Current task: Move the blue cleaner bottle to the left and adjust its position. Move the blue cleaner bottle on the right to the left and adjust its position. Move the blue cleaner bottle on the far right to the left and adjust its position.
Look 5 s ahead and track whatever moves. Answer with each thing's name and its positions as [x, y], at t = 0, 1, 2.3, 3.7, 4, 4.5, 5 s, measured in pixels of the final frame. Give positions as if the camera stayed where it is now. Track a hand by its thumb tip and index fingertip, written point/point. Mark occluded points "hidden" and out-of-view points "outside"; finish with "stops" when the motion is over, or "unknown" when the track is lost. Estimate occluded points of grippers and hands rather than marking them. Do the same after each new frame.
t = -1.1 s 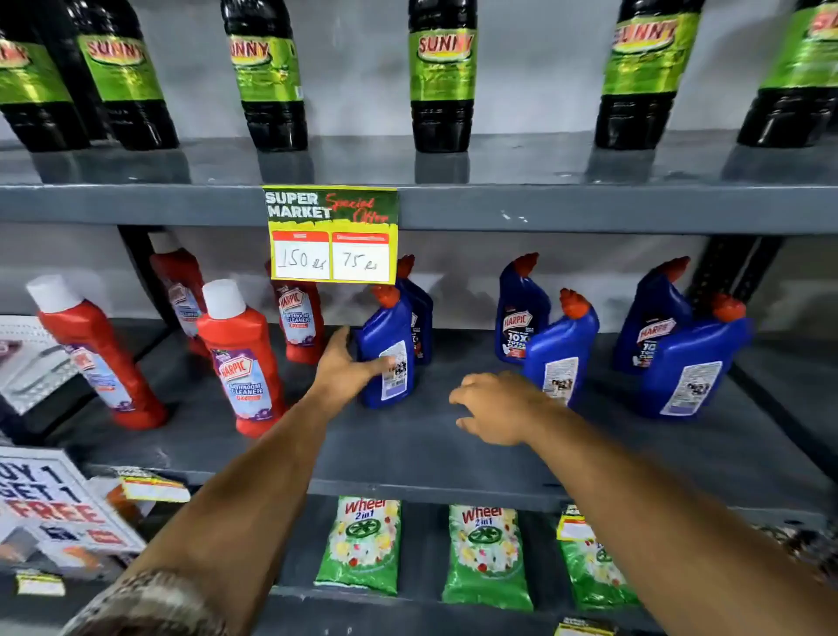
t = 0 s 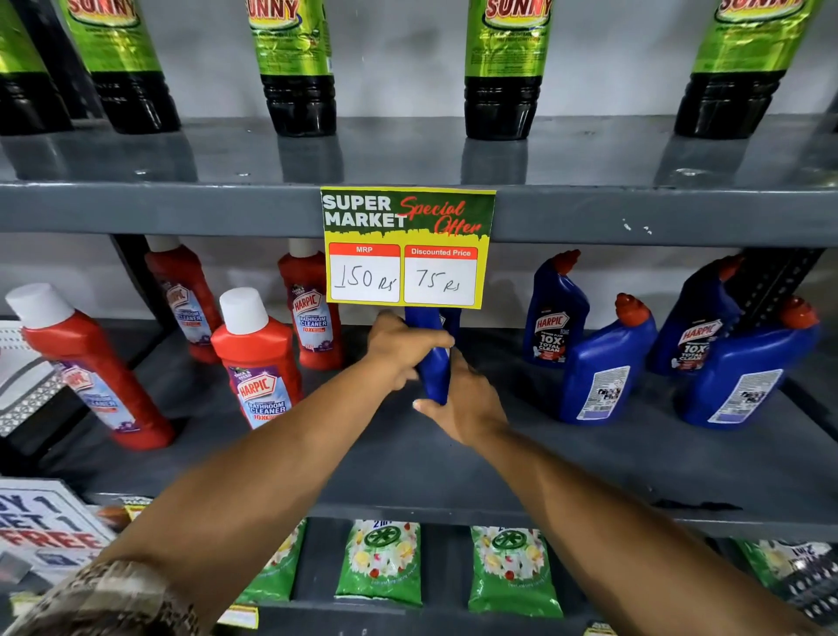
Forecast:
blue Harpic cleaner bottle: [429, 354] [424, 379] [433, 375] stops
blue Harpic cleaner bottle: [605, 365] [605, 365] [619, 370] [638, 371] [616, 388] [649, 388] [649, 388]
left hand: [453, 341]/[434, 326] [437, 369]/[416, 337] [644, 381]/[608, 343] [613, 360]/[609, 330] [598, 380]/[584, 354] [680, 424]/[629, 429] [792, 355]/[756, 330]
right hand: [417, 402]/[443, 354] [432, 423]/[437, 384] [638, 431]/[631, 415] [605, 418]/[607, 370] [594, 430]/[593, 381] [655, 429]/[659, 393] [760, 435]/[765, 410]

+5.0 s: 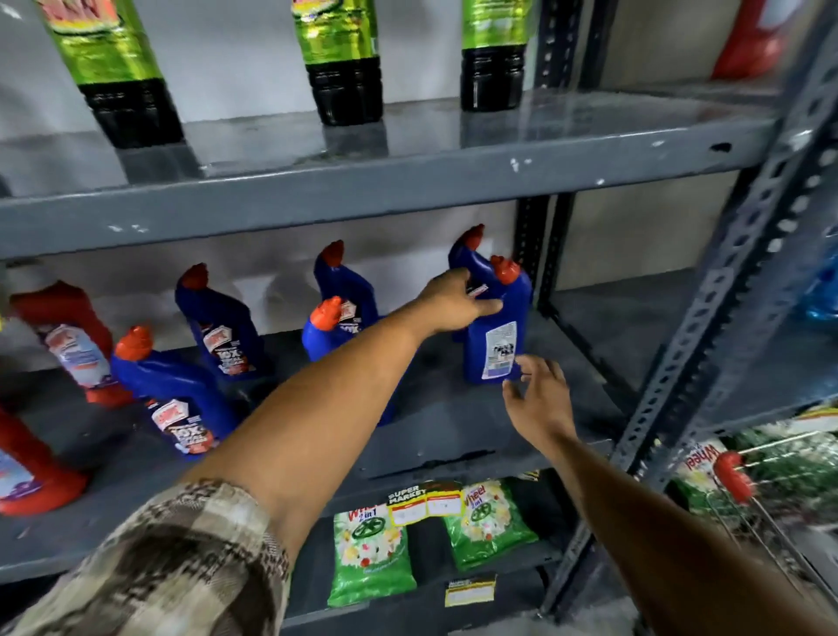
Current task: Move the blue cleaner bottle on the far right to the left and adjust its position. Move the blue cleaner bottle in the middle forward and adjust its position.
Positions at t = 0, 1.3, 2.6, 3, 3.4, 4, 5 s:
blue Harpic cleaner bottle: [170, 397] [170, 397] [170, 397] [170, 397] [170, 397] [170, 397] [150, 419]
blue Harpic cleaner bottle: [498, 325] [514, 308] [499, 344] [504, 356] stops
left hand: [502, 308]/[486, 290] [529, 284]/[497, 254] [487, 389]/[479, 372] [478, 407]/[468, 384] [334, 420]/[330, 384] [303, 455]/[289, 410] [140, 492]/[174, 437]
right hand: [510, 383]/[517, 359] [498, 348]/[518, 333] [510, 371]/[511, 354] [520, 391]/[531, 368] [391, 413]/[391, 370] [371, 437]/[376, 398] [189, 469]/[214, 404]

